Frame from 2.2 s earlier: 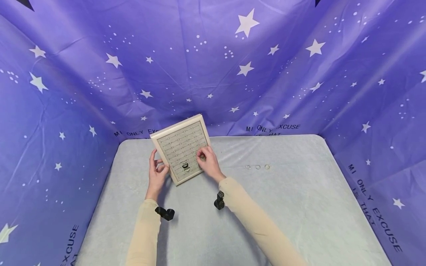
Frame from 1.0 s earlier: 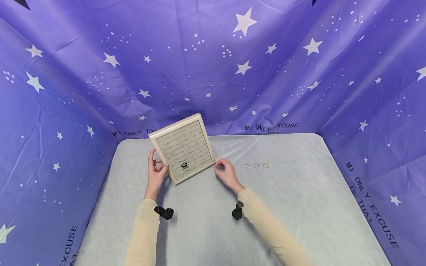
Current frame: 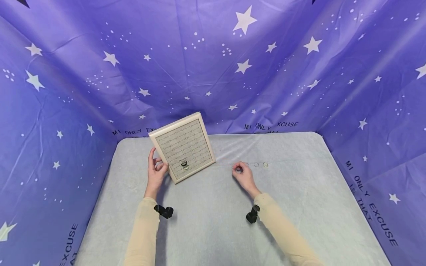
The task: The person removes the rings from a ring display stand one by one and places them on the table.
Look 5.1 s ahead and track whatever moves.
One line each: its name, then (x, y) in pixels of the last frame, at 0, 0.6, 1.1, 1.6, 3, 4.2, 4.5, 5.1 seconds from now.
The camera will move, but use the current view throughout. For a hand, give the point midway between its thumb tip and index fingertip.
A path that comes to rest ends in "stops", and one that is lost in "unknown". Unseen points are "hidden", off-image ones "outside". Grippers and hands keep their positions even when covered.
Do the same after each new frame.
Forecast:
thin silver ring: (233, 171) (243, 171) (248, 171) (247, 171) hidden (248, 171) stops
right hand: (236, 171) (247, 172) (251, 173) (251, 174) (240, 172) (207, 168) (199, 165) (187, 162)

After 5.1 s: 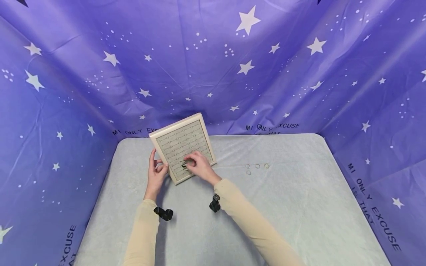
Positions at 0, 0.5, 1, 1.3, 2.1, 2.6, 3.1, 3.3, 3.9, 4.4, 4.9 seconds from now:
slim silver ring: (184, 162) (184, 161) (184, 163) (188, 166) (201, 174) (210, 176) (218, 175) (222, 174) (234, 172) (242, 171) (252, 172)
right hand: (187, 163) (185, 165) (187, 166) (190, 169) (204, 175) (214, 178) (222, 177) (226, 176) (238, 173) (247, 172) (257, 173)

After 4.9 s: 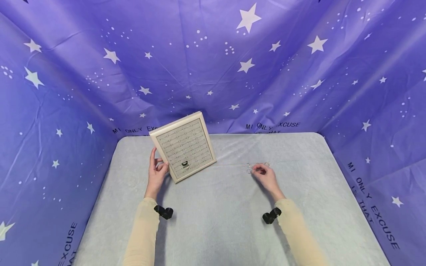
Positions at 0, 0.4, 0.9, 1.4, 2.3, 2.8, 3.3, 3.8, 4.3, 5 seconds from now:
right hand: (257, 172) (262, 172) (263, 173) (262, 172) (252, 170) (236, 172) (223, 172) (209, 174) (200, 169) (189, 166)

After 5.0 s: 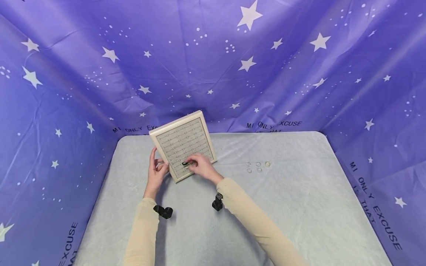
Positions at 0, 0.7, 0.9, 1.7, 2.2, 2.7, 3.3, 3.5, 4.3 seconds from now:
black ring: (185, 163) (185, 164) (185, 164) (190, 164) (196, 166) (204, 168) (214, 168) (217, 168) (232, 164)
right hand: (189, 166) (188, 167) (188, 167) (192, 167) (198, 169) (206, 171) (215, 171) (220, 171) (235, 167)

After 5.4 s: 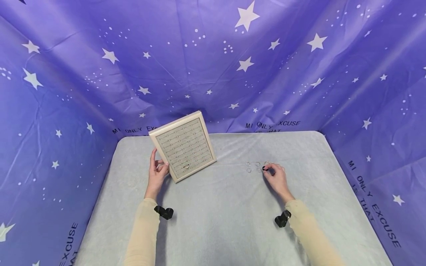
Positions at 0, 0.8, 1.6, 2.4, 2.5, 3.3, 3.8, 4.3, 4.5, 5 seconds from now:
thin metallic ring: (186, 167) (186, 167) (186, 167) (186, 167) (186, 167) (186, 167) (187, 168) (187, 167) (188, 168) (194, 171)
right hand: (268, 171) (273, 172) (264, 171) (220, 171) (215, 170) (190, 168) (189, 170) (190, 171) (191, 170) (197, 172)

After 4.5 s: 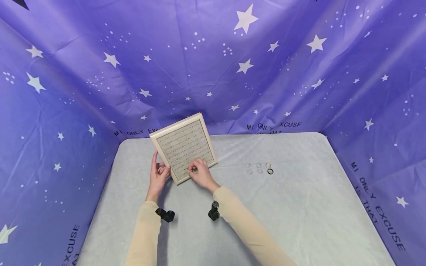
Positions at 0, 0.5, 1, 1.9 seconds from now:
thin metallic ring: (189, 170) (195, 172) (214, 176) (244, 177)
right hand: (192, 172) (198, 174) (217, 179) (248, 179)

